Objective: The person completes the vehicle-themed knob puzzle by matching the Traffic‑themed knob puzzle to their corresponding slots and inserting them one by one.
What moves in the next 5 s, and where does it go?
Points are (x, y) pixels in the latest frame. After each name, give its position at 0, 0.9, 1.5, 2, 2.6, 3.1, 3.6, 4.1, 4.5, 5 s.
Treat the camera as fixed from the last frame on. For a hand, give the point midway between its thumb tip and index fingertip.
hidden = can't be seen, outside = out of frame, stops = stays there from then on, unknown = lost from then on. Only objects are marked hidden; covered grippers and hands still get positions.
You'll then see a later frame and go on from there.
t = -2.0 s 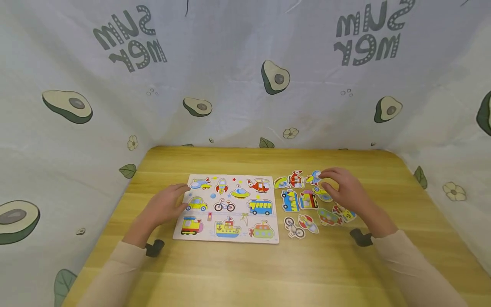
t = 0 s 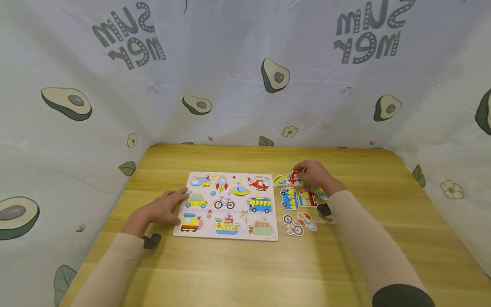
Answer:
red helicopter puzzle piece: (295, 178) (293, 179) (275, 171) (261, 176) (256, 183) stops
right hand: (305, 173) (304, 176) (285, 171) (270, 176) (264, 181) (264, 182) stops

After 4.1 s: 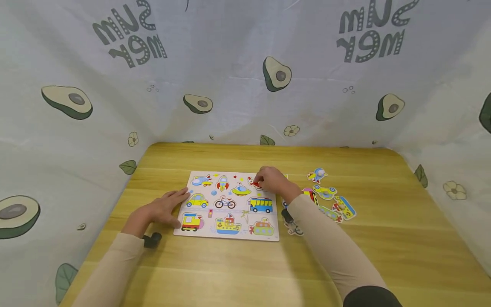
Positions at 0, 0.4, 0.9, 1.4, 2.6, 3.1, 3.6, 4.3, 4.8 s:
blue and yellow airplane puzzle piece: (317, 175) (317, 175) (317, 175) (317, 175) (314, 175) (306, 170) (273, 163) (226, 171) (214, 174)
right hand: (266, 184) (266, 185) (267, 184) (277, 174) (328, 176) (319, 170) (286, 161) (236, 168) (224, 170)

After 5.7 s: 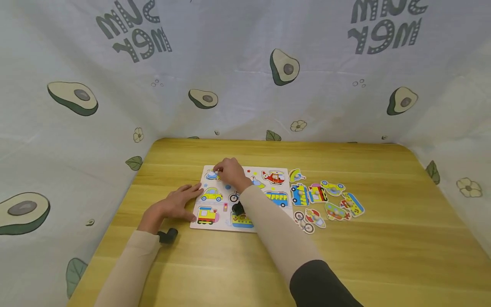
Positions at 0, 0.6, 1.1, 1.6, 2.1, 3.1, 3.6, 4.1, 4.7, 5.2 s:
blue bus puzzle piece: (300, 194) (300, 194) (300, 194) (300, 194) (300, 194) (300, 194) (298, 194) (300, 192) (296, 187) (278, 196)
right hand: (224, 172) (222, 172) (222, 173) (226, 170) (295, 154) (310, 195) (310, 197) (311, 194) (308, 191) (294, 197)

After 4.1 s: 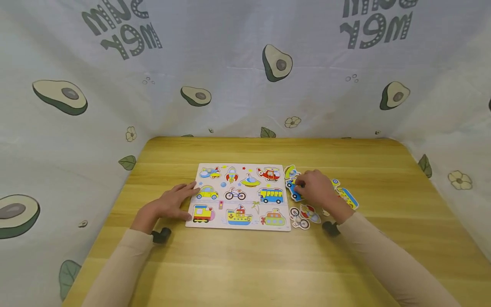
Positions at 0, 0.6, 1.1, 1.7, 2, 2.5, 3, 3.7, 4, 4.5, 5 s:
blue bus puzzle piece: (294, 188) (290, 183) (273, 192) (270, 196) (270, 194) (269, 195) (269, 195) (270, 194) stops
right hand: (305, 190) (302, 187) (288, 193) (280, 198) (280, 196) (278, 195) (279, 196) (279, 195) (299, 184) (330, 179) (325, 189)

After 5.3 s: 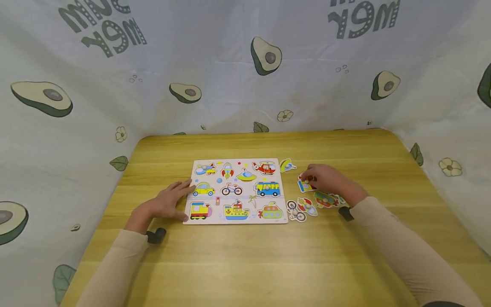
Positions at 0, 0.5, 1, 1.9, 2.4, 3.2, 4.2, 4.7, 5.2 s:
red and yellow train puzzle piece: (305, 183) (306, 184) (296, 175) (266, 182) (242, 191) (207, 202) (200, 210) stops
right hand: (314, 183) (314, 184) (306, 178) (276, 185) (251, 192) (217, 203) (209, 210) stops

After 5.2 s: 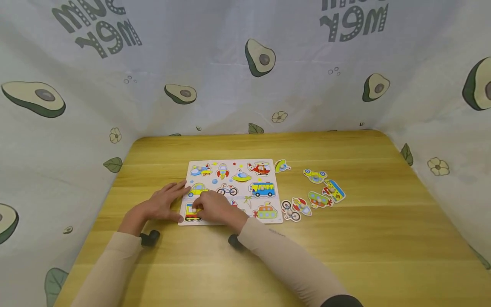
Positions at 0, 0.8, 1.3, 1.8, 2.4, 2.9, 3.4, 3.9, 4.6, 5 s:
yellow UFO puzzle piece: (282, 165) (282, 165) (282, 165) (282, 165) (281, 166) (281, 167) (285, 167) (274, 157) (251, 167) (239, 179)
right hand: (203, 214) (256, 185) (310, 165) (304, 166) (291, 169) (292, 168) (298, 165) (286, 155) (262, 165) (249, 177)

